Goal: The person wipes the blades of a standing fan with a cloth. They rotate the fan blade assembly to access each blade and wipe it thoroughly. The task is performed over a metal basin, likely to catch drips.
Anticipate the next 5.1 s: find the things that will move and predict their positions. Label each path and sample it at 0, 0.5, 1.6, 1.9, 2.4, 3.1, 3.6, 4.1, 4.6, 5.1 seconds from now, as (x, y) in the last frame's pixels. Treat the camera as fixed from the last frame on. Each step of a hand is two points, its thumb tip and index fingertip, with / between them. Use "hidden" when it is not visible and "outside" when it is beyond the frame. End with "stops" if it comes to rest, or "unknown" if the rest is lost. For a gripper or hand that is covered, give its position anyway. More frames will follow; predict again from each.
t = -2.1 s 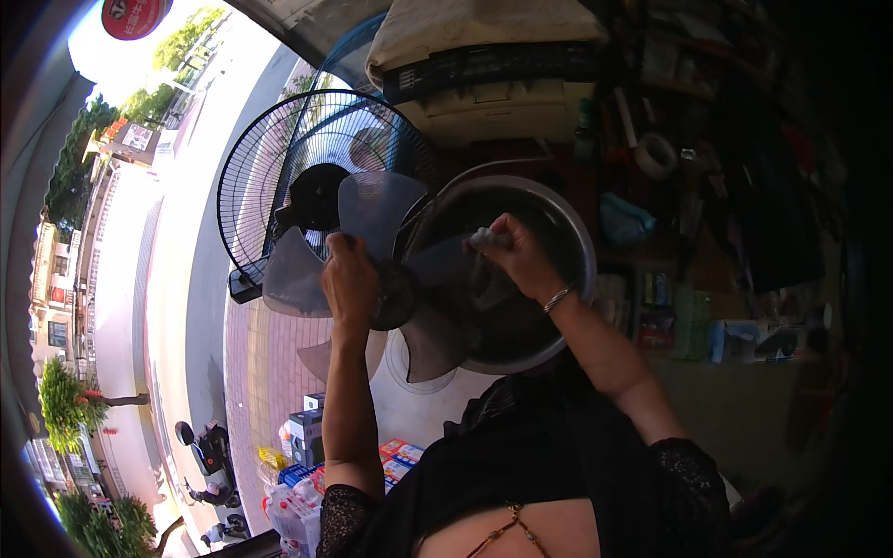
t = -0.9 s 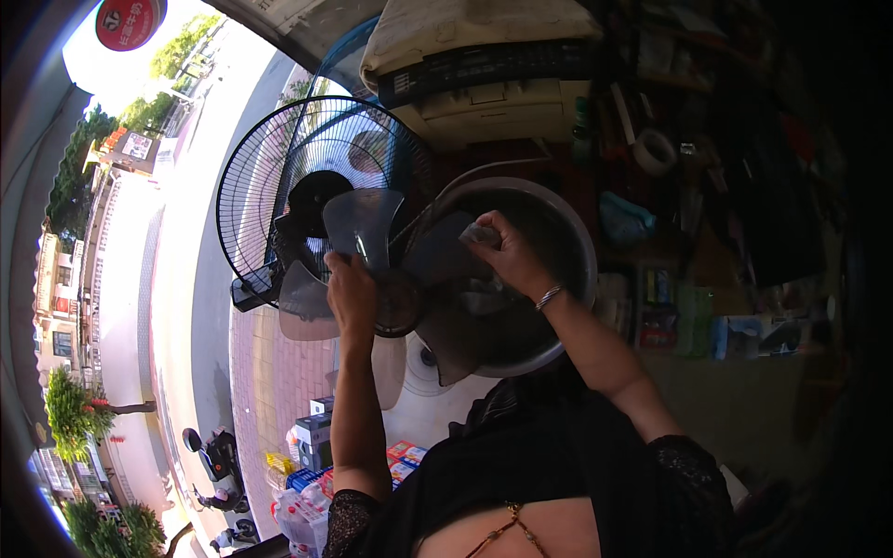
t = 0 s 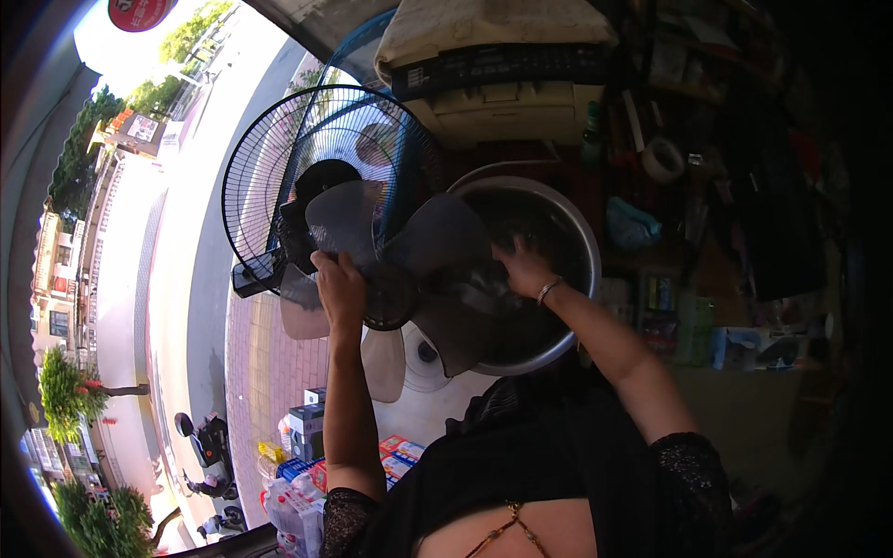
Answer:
translucent grey fan blade assembly: (385, 297) (382, 294) (401, 287) (404, 287) (412, 282) (400, 286) (367, 312) (368, 303) (369, 290) (405, 283)
small grey cloth: (513, 240) (518, 245) (442, 251) (449, 252) (459, 256) (474, 260) (495, 241) (504, 247) (494, 235) (434, 242)
left hand: (340, 253)/(332, 256) (335, 253)/(323, 258) (368, 240)/(354, 248) (379, 243)/(368, 252) (387, 242)/(365, 253) (356, 246)/(344, 254) (321, 272)/(310, 279) (321, 268)/(307, 274) (321, 257)/(308, 266) (359, 249)/(342, 256)
right hand: (515, 270)/(498, 238) (508, 249)/(516, 238) (457, 269)/(442, 257) (448, 266)/(432, 256) (443, 261)/(443, 257) (472, 237)/(477, 239) (505, 241)/(496, 225) (525, 252)/(519, 226) (506, 240)/(496, 235) (430, 254)/(426, 249)

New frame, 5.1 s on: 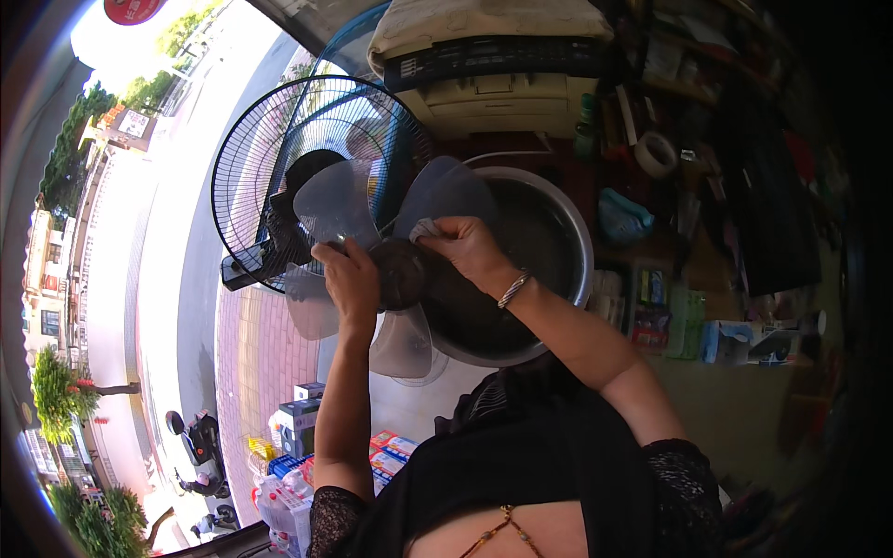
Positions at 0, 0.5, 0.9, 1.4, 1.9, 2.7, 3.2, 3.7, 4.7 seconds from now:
translucent grey fan blade assembly: (395, 273) (392, 277) (381, 279) (370, 287) (379, 287) (387, 282) (386, 284) (378, 291) (366, 291)
small grey cloth: (424, 232) (443, 233) (486, 222) (494, 220) (481, 217) (481, 246) (479, 272) (482, 272) (479, 227)
left hand: (348, 238)/(331, 246) (345, 241)/(329, 249) (334, 243)/(319, 251) (327, 248)/(312, 255) (339, 246)/(323, 251) (345, 235)/(331, 239) (347, 237)/(335, 240) (338, 247)/(326, 251) (324, 248)/(315, 253)
right hand: (420, 243)/(416, 238) (433, 235)/(436, 223) (481, 219)/(486, 209) (512, 240)/(503, 221) (486, 210)/(476, 193) (478, 228)/(479, 229) (482, 251)/(482, 253) (477, 280)/(480, 279) (496, 238)/(485, 208)

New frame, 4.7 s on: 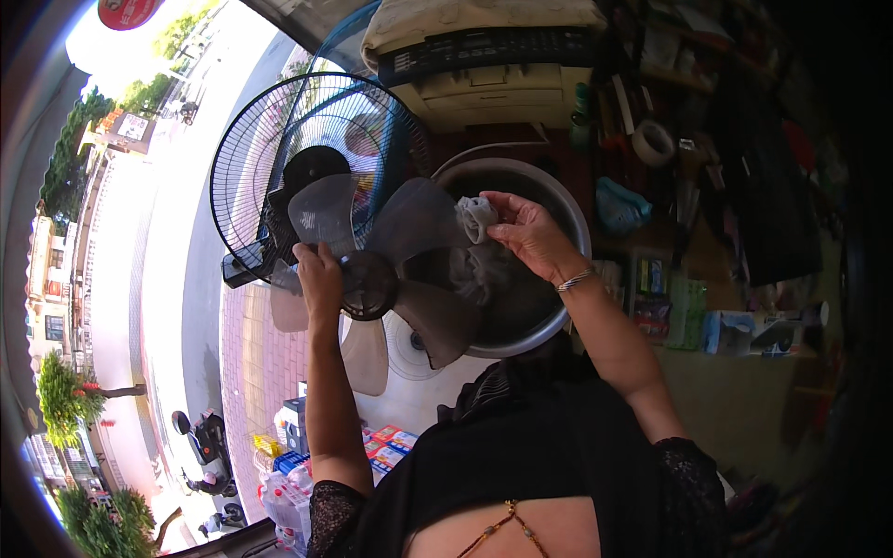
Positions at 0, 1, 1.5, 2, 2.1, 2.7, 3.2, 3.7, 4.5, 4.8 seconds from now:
translucent grey fan blade assembly: (364, 285) (383, 282) (383, 277) (371, 277) (375, 277) (379, 281) (380, 276) (365, 274) (382, 267) (397, 269)
small grey cloth: (474, 218) (485, 212) (481, 215) (471, 192) (465, 191) (464, 203) (466, 233) (493, 221) (443, 225) (443, 220)
left hand: (322, 243)/(313, 248) (346, 240)/(339, 244) (341, 233)/(330, 236) (327, 231)/(318, 238) (331, 231)/(322, 239) (336, 236)/(326, 243) (332, 236)/(321, 243) (315, 237)/(308, 245) (336, 231)/(328, 241) (354, 238)/(347, 245)
right hand: (492, 228)/(480, 199) (493, 218)/(496, 205) (490, 207)/(494, 203) (471, 219)/(478, 210) (463, 227)/(469, 214) (465, 241)/(464, 218) (464, 228)/(477, 221) (493, 244)/(488, 229) (448, 228)/(456, 219) (440, 217)/(461, 217)

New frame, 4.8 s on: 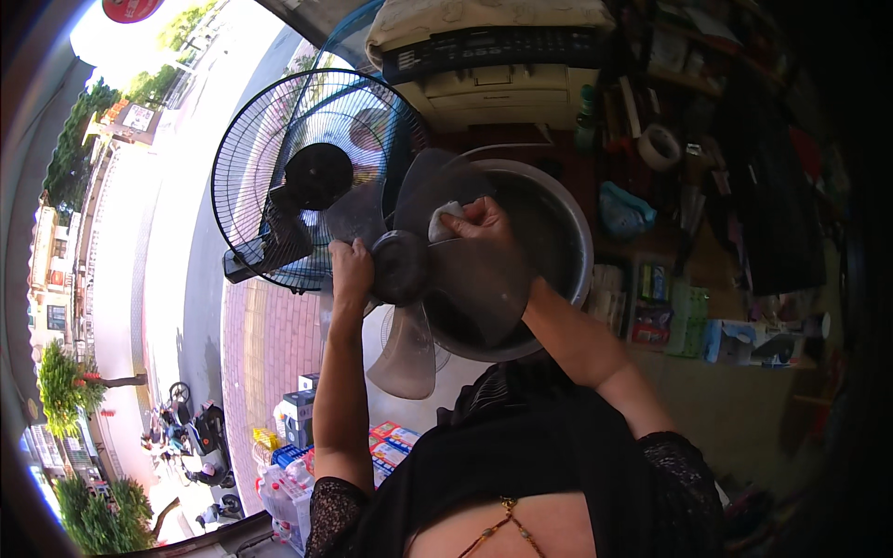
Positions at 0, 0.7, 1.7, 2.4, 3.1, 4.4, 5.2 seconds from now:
translucent grey fan blade assembly: (399, 268) (375, 280) (389, 265) (404, 267) (414, 269) (380, 270) (395, 268)
small grey cloth: (445, 220) (501, 195) (436, 226) (453, 223) (465, 217) (497, 238) (489, 187)
left hand: (356, 235)/(349, 243) (334, 246)/(329, 256) (347, 232)/(337, 241) (367, 240)/(365, 248) (371, 232)/(364, 241) (335, 230)/(320, 239) (352, 224)/(338, 233)
right hand: (443, 218)/(463, 218) (506, 182)/(517, 185) (450, 228)/(455, 214) (470, 218)/(470, 219) (474, 207)/(479, 205) (495, 233)/(496, 224) (492, 185)/(492, 173)

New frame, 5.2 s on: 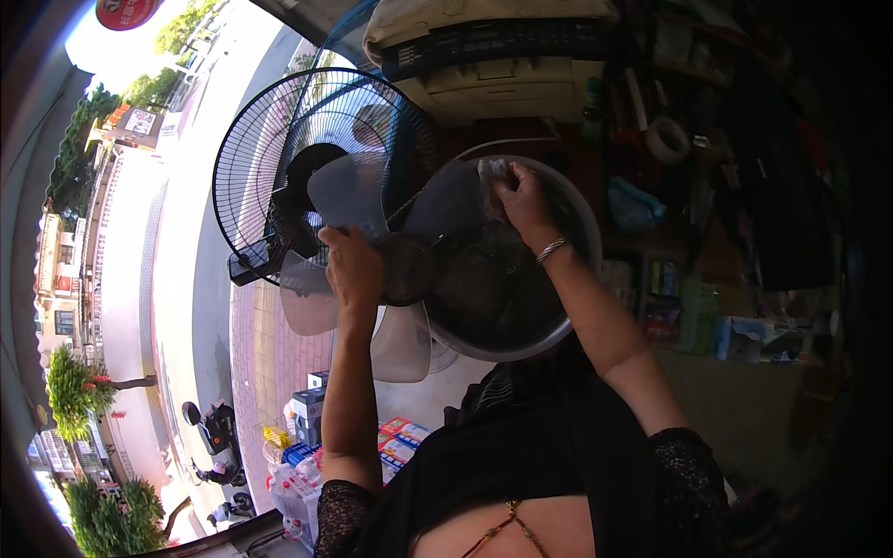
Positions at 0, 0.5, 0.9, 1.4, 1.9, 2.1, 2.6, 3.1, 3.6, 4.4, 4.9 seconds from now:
translucent grey fan blade assembly: (400, 269) (415, 263) (413, 274) (414, 270) (417, 278) (419, 280) (410, 279) (412, 275) (383, 289) (368, 272) (359, 269)
small grey cloth: (494, 184) (453, 229) (482, 184) (461, 235) (453, 202) (440, 227) (506, 202) (467, 251) (519, 203) (500, 254) (503, 254)
left hand: (355, 226)/(341, 235) (367, 213)/(357, 218) (370, 223)/(362, 229) (372, 217)/(364, 223) (377, 222)/(369, 228) (380, 222)/(372, 228) (368, 225)/(359, 231) (369, 219)/(361, 227) (336, 239)/(327, 247) (305, 241)/(304, 252) (296, 239)/(291, 251)
right hand: (498, 182)/(497, 170) (472, 213)/(446, 207) (507, 173)/(477, 169) (468, 235)/(451, 206) (484, 210)/(453, 199) (472, 236)/(443, 221) (528, 200)/(506, 182) (482, 250)/(459, 230) (538, 184)/(514, 179) (517, 275)/(501, 258) (510, 249)/(509, 238)

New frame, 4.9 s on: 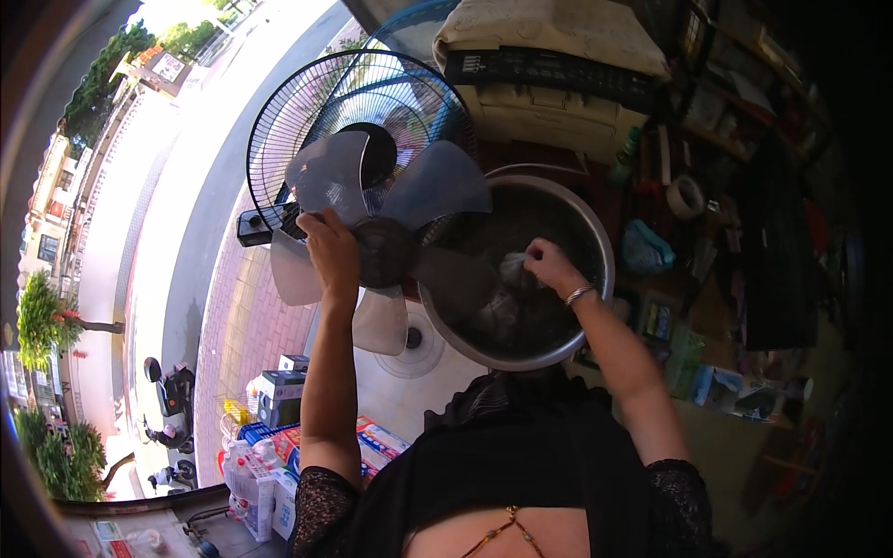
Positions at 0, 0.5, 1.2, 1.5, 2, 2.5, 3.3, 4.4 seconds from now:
translucent grey fan blade assembly: (384, 252) (417, 261) (406, 267) (424, 277) (463, 289) (473, 288) (455, 284) (466, 302)
small grey cloth: (516, 271) (516, 233) (549, 237) (536, 237) (514, 238) (509, 228) (516, 231) (495, 210)
left hand: (327, 209)/(318, 219) (373, 206)/(360, 211) (369, 211)/(355, 214) (404, 215)/(389, 210) (461, 225)/(450, 222) (477, 221)/(462, 228) (465, 220)/(448, 221) (490, 235)/(471, 239)
right hand: (524, 266)/(524, 256) (532, 223)/(531, 213) (541, 234)/(542, 223) (525, 268)/(521, 253) (537, 237)/(527, 221) (534, 237)/(519, 219) (519, 241)/(512, 227) (532, 214)/(519, 200)

